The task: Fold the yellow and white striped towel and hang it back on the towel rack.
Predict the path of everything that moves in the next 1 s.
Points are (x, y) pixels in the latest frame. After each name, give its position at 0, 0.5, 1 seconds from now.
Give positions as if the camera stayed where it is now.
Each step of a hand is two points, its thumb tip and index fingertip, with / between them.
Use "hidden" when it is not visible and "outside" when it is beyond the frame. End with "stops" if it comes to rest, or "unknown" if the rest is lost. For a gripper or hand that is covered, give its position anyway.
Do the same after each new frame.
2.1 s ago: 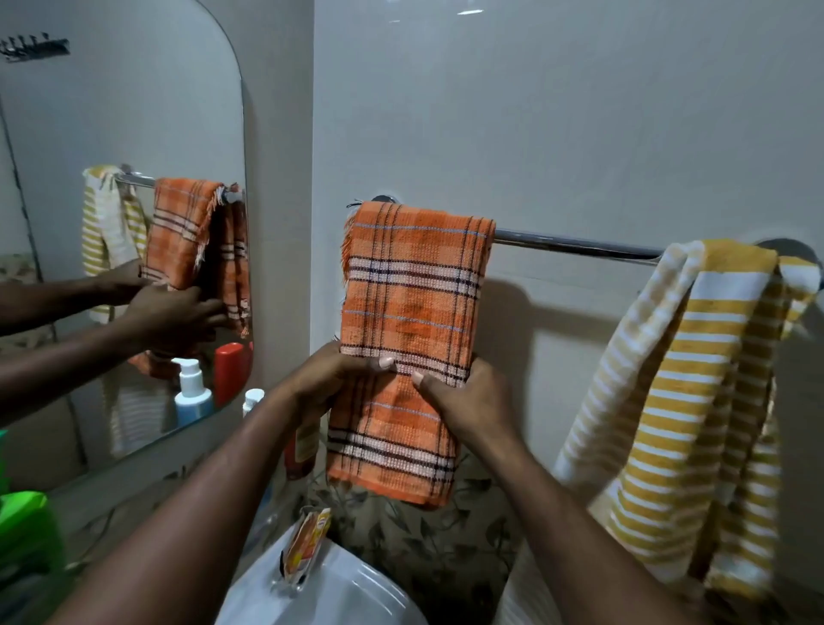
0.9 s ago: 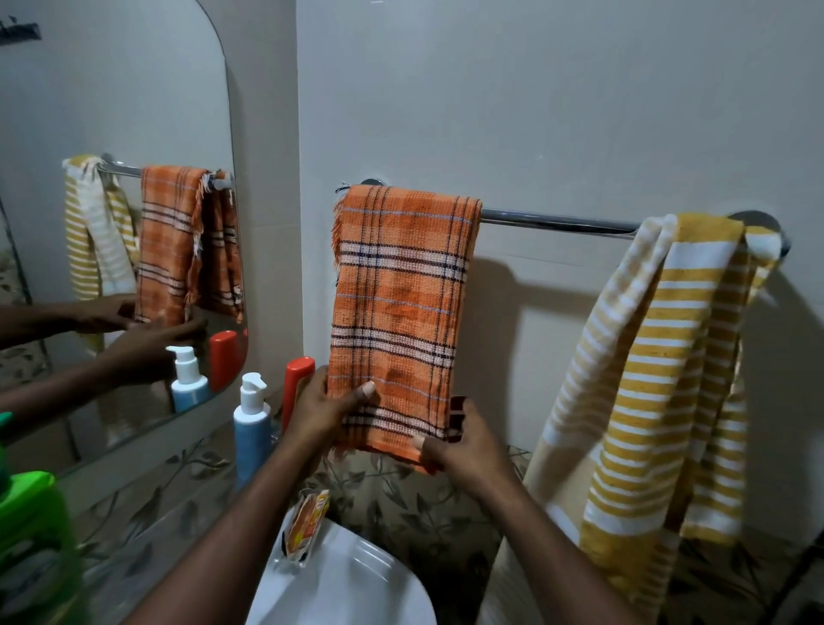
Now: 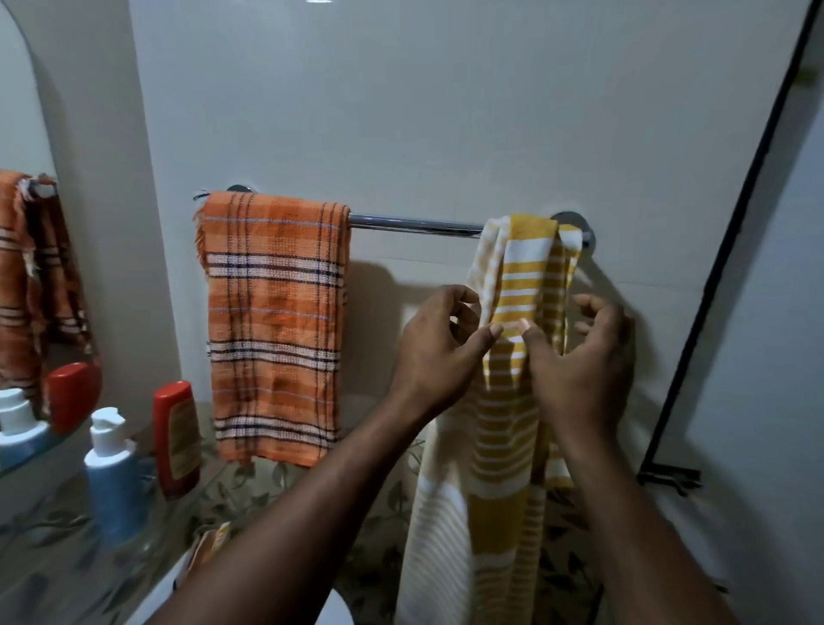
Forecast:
yellow and white striped towel: (502, 412) (509, 421) (506, 395)
left hand: (498, 323)/(476, 304) (505, 347)/(502, 356) (502, 438)/(501, 445)
right hand: (527, 323)/(574, 304) (548, 342)/(559, 348) (517, 424)/(524, 420)

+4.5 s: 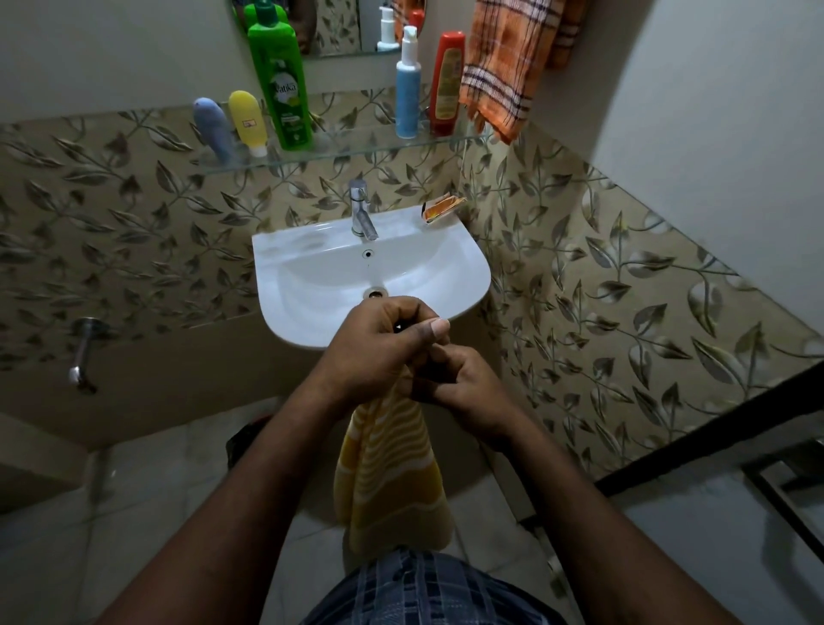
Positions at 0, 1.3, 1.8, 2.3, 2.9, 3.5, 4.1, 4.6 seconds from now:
yellow and white striped towel: (391, 466) (390, 454) (388, 436) (390, 429) (396, 444) (402, 406) (397, 410) (396, 411)
left hand: (442, 320)/(441, 337) (383, 368)/(377, 379) (346, 327)/(350, 334) (358, 306)/(354, 336) (434, 353)/(437, 328) (371, 285)/(363, 274) (377, 297)/(362, 307) (406, 314)/(391, 282)
right hand: (404, 381)/(406, 376) (441, 368)/(435, 370) (433, 370)/(453, 397) (454, 351)/(459, 343) (427, 335)/(433, 336) (493, 324)/(485, 324) (471, 337)/(467, 330) (483, 310)/(470, 312)

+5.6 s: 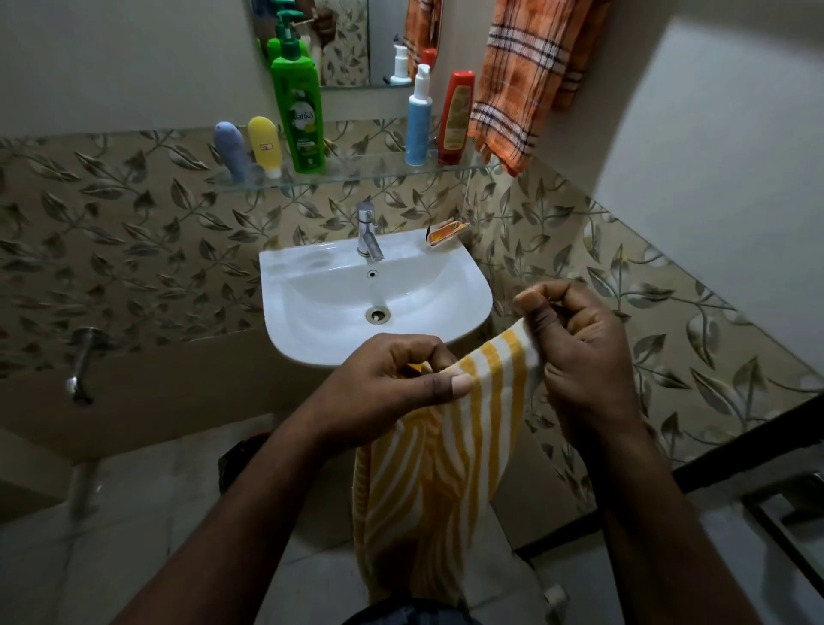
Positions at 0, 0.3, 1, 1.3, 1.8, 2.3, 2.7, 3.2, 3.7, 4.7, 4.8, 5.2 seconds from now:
yellow and white striped towel: (435, 464) (442, 457) (424, 449) (442, 430) (430, 470) (447, 443) (466, 422) (434, 463) (434, 484) (427, 467) (426, 470) (436, 476)
left hand: (460, 379)/(449, 390) (444, 347)/(442, 353) (439, 344)/(440, 345) (435, 352)/(427, 355) (462, 346)/(456, 350) (435, 343)/(441, 344) (432, 358)/(428, 363) (453, 359)/(447, 365) (459, 363)/(464, 359) (446, 375)/(448, 369) (452, 383)/(456, 367) (447, 389)/(456, 378)
right hand: (528, 292)/(519, 301) (545, 297)/(517, 305) (470, 363)/(482, 288) (523, 313)/(526, 313) (444, 365)/(468, 372) (484, 339)/(502, 277) (561, 286)/(574, 304) (470, 366)/(499, 367) (436, 389)/(456, 379) (448, 397)/(454, 350) (452, 387)/(465, 382) (445, 413)/(444, 370)

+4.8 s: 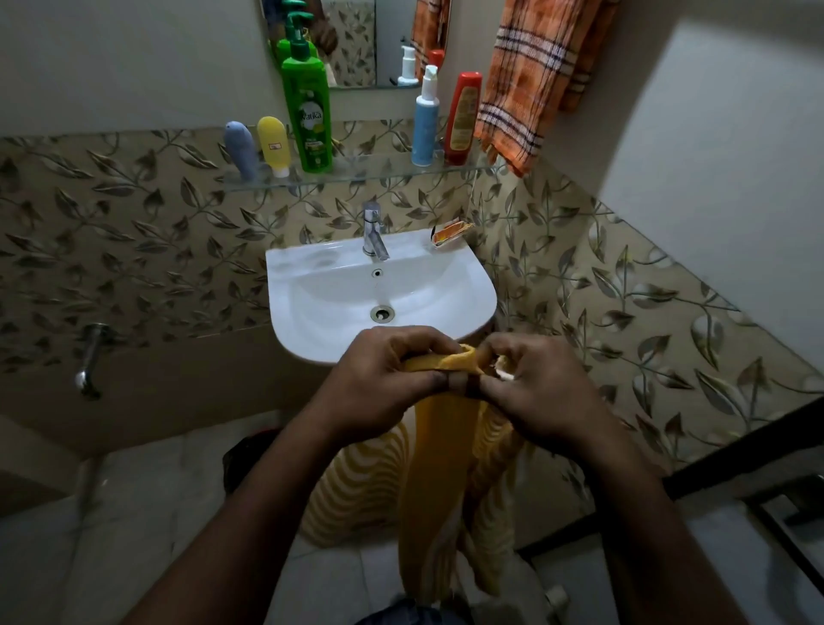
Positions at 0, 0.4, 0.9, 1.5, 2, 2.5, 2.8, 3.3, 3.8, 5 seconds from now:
yellow and white striped towel: (431, 464) (441, 470) (430, 475) (378, 494) (404, 467) (404, 466) (402, 456) (404, 457) (432, 457) (406, 488)
left hand: (458, 379)/(462, 364) (453, 385)/(462, 374) (398, 339)/(399, 356) (410, 344)/(414, 325) (437, 359)/(424, 355) (416, 344)/(411, 350) (425, 340)/(430, 342) (416, 348)/(427, 348) (418, 334)/(422, 340) (428, 356)/(436, 354)
right hand: (457, 384)/(471, 379) (451, 409)/(450, 366) (426, 409)/(457, 414) (343, 443)/(367, 428) (443, 340)/(437, 352) (446, 377)/(436, 362) (454, 354)/(460, 342) (463, 351)/(468, 341) (471, 341)/(472, 334) (436, 352)/(442, 343)

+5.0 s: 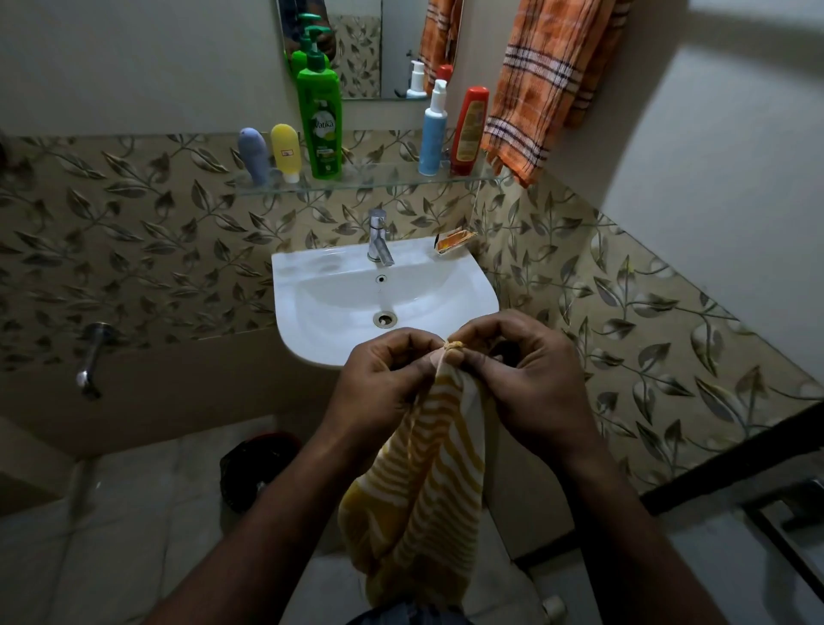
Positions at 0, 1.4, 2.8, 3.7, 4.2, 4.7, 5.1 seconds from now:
yellow and white striped towel: (422, 483) (416, 484) (422, 478) (419, 488) (419, 469) (402, 481) (408, 477)
left hand: (443, 355)/(451, 354) (443, 346)/(446, 356) (442, 364)/(442, 368) (448, 379)/(440, 378) (441, 374)/(442, 372) (435, 359)/(440, 360) (438, 359)/(435, 352)
right hand: (451, 352)/(458, 343) (455, 352)/(463, 355) (452, 366)/(460, 366) (449, 373)/(454, 370) (454, 384)/(458, 366) (442, 360)/(449, 369) (452, 341)/(454, 348)

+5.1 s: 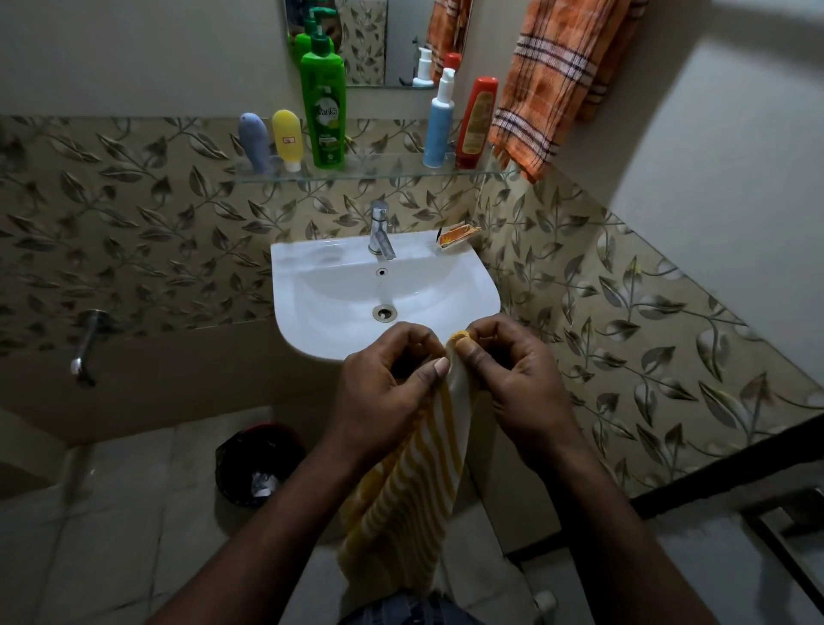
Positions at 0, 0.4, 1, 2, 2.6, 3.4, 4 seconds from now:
yellow and white striped towel: (409, 479) (439, 471) (449, 449) (486, 389) (475, 363) (440, 449) (474, 473)
left hand: (442, 360)/(439, 352) (456, 374)/(460, 358) (445, 370)/(458, 365) (503, 291)/(496, 298) (491, 274)/(486, 289) (473, 326)/(474, 332) (498, 396)/(471, 412)
right hand: (457, 341)/(459, 349) (466, 346)/(469, 351) (496, 345)/(493, 344) (512, 296)/(510, 286) (501, 286)/(502, 281) (485, 338)/(482, 331) (531, 335)/(526, 329)

